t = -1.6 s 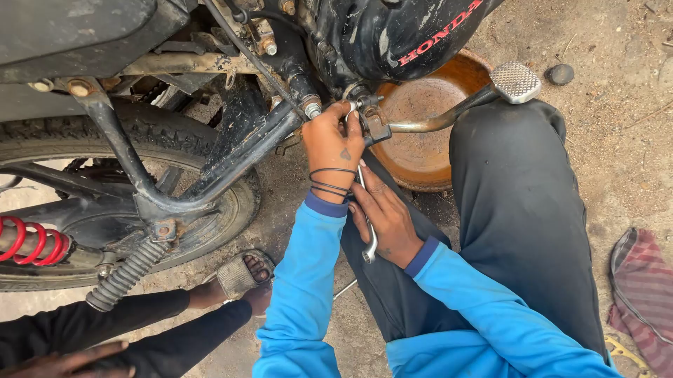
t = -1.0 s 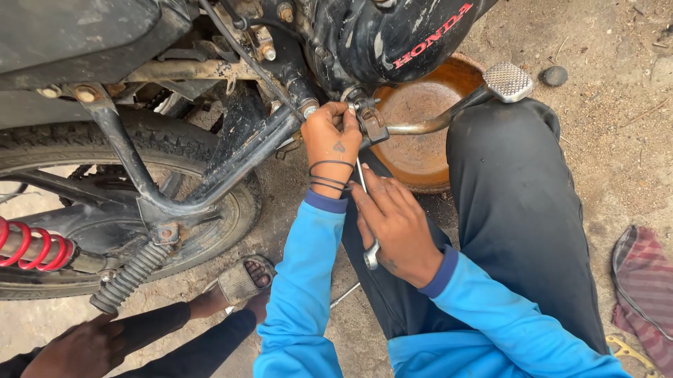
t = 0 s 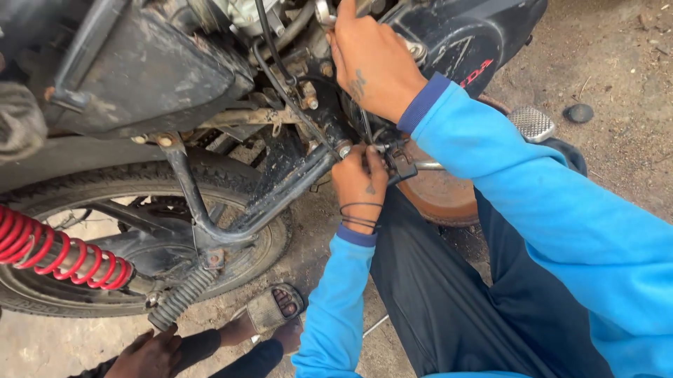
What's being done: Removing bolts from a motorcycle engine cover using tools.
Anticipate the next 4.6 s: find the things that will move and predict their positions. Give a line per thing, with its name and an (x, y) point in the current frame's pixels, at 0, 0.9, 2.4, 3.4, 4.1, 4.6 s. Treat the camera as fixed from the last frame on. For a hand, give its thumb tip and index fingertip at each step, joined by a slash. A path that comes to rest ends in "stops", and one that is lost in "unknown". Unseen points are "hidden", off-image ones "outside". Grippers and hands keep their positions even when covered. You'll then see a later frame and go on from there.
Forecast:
silver double-ended ring spanner: (349, 79) (337, 88) (388, 228) (392, 222) (410, 213) (400, 217)
left hand: (372, 148)/(375, 151) (374, 143)/(364, 147) (380, 156)/(374, 141) (383, 153)/(382, 147) (367, 157)/(370, 155) (372, 162)/(374, 152)
right hand: (333, 33)/(346, 17) (328, 75)/(326, 34) (383, 236)/(389, 207) (386, 234)/(388, 216) (403, 213)/(391, 191) (395, 221)/(386, 197)

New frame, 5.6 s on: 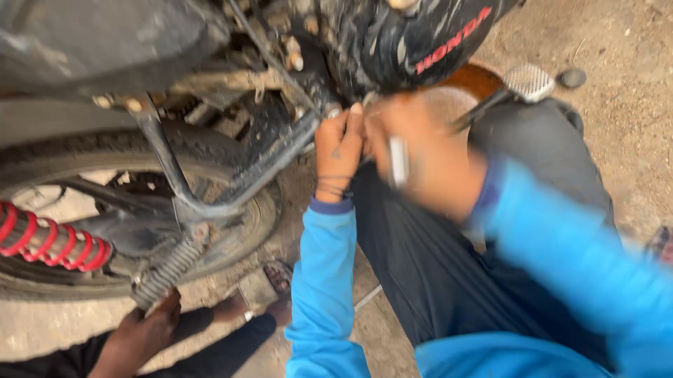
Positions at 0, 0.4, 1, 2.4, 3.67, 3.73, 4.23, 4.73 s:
silver double-ended ring spanner: (389, 142) (373, 84) (384, 190) (386, 198) (389, 192) (389, 195) (388, 201) (348, 58)
left hand: (359, 110)/(360, 132) (369, 132)/(362, 120) (370, 138)/(361, 121) (374, 129)/(371, 126) (378, 134)/(375, 121) (378, 135)/(376, 121) (372, 135)/(372, 125) (376, 132)/(366, 122)
right hand: (376, 132)/(374, 131) (356, 86)/(361, 91) (391, 209)/(385, 188) (387, 225)/(385, 196) (382, 231)/(384, 213) (383, 232)/(383, 213) (387, 238)/(385, 217) unknown

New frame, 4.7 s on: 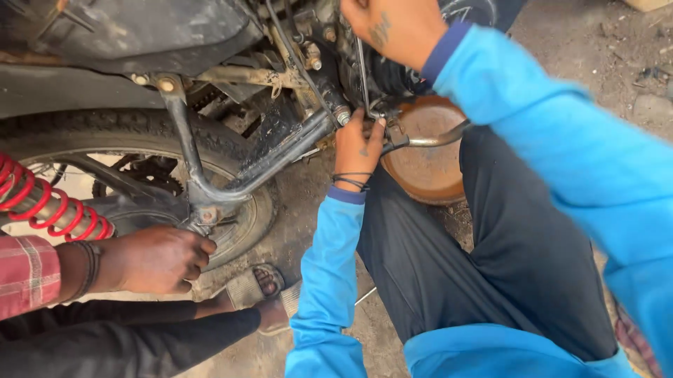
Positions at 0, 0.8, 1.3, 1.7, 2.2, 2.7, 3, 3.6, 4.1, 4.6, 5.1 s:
silver double-ended ring spanner: (360, 47) (344, 50) (368, 40) (345, 49) (351, 52) (379, 57) (394, 60) (387, 70) (458, 142) (393, 180) (378, 178)
left hand: (380, 119)/(370, 110) (372, 112)/(365, 111) (362, 112)/(366, 113) (349, 107)/(356, 108) (350, 109)/(357, 108) (354, 111)/(361, 106) (353, 110)/(358, 101) (354, 111)/(359, 101) (379, 132)/(385, 104) (369, 130)/(366, 116) (372, 116)/(370, 105)

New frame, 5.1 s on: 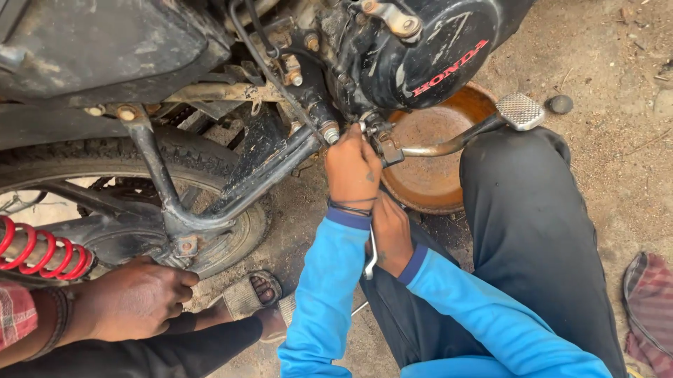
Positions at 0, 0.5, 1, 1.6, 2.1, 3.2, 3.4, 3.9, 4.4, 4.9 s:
silver double-ended ring spanner: (371, 202) (378, 206) (349, 61) (337, 45) (322, 47) (380, 207) (380, 209) (387, 207) (387, 199) (404, 169)
left hand: (363, 138)/(361, 125) (373, 145)/(373, 129) (369, 139)/(371, 132) (369, 144)/(368, 135) (350, 151)/(350, 142) (370, 145)/(368, 129) (371, 145)/(372, 134) (375, 127)/(372, 132) (377, 136)/(375, 137) (372, 137)/(375, 140)
right hand: (367, 220)/(371, 191) (371, 222)/(381, 187) (331, 51)/(353, 36) (339, 73)/(347, 65) (325, 79)/(335, 80) (370, 192)/(371, 172) (372, 191)/(373, 167) (380, 184)/(381, 159) (379, 190)/(384, 163) (377, 133)/(379, 117)

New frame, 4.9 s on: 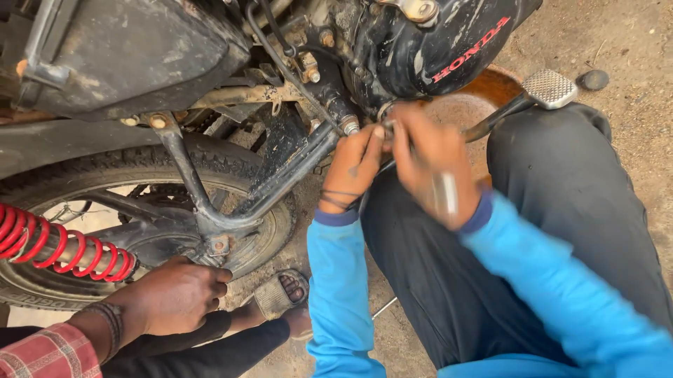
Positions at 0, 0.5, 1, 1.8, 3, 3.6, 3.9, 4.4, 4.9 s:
silver double-ended ring spanner: (417, 163) (350, 63) (387, 51) (402, 194) (415, 196) (351, 66) (354, 71) (346, 73) (414, 188)
left hand: (381, 133)/(385, 136) (385, 153)/(379, 151) (379, 151)/(378, 147) (379, 137)/(380, 128) (394, 133)/(392, 126) (382, 148)/(377, 148) (390, 144)/(381, 143) (379, 138)/(386, 136) (377, 140)/(379, 131)
right hand: (387, 128)/(388, 111) (356, 86)/(359, 55) (370, 54)/(376, 47) (389, 167)/(384, 148) (401, 167)/(413, 142) (334, 66)/(336, 45) (353, 83)/(337, 37) (336, 58)/(344, 34) (419, 199)/(415, 190)

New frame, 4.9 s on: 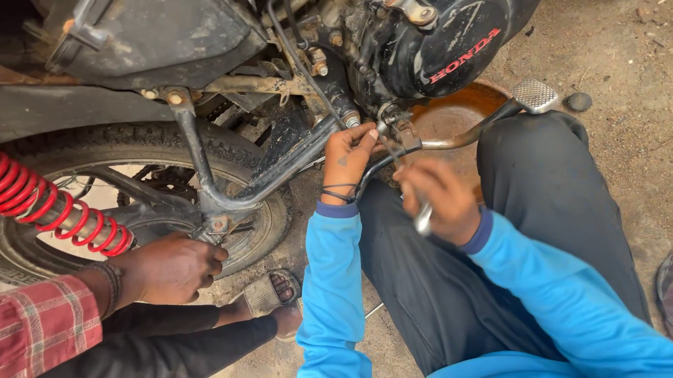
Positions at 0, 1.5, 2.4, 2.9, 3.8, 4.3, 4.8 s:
silver double-ended ring spanner: (405, 173) (402, 86) (501, 100) (499, 103) (390, 231) (478, 304) hidden
left hand: (375, 131)/(377, 124) (369, 136)/(375, 128) (386, 113)/(379, 129) (406, 115)/(398, 115) (389, 147)/(378, 161) (385, 107)/(379, 108) (393, 98)/(383, 109)
right hand: (407, 178)/(404, 168) (412, 61)/(409, 64) (566, 61)/(531, 84) (557, 66)/(528, 86) (459, 173)/(432, 200) (502, 285)/(518, 292) unknown

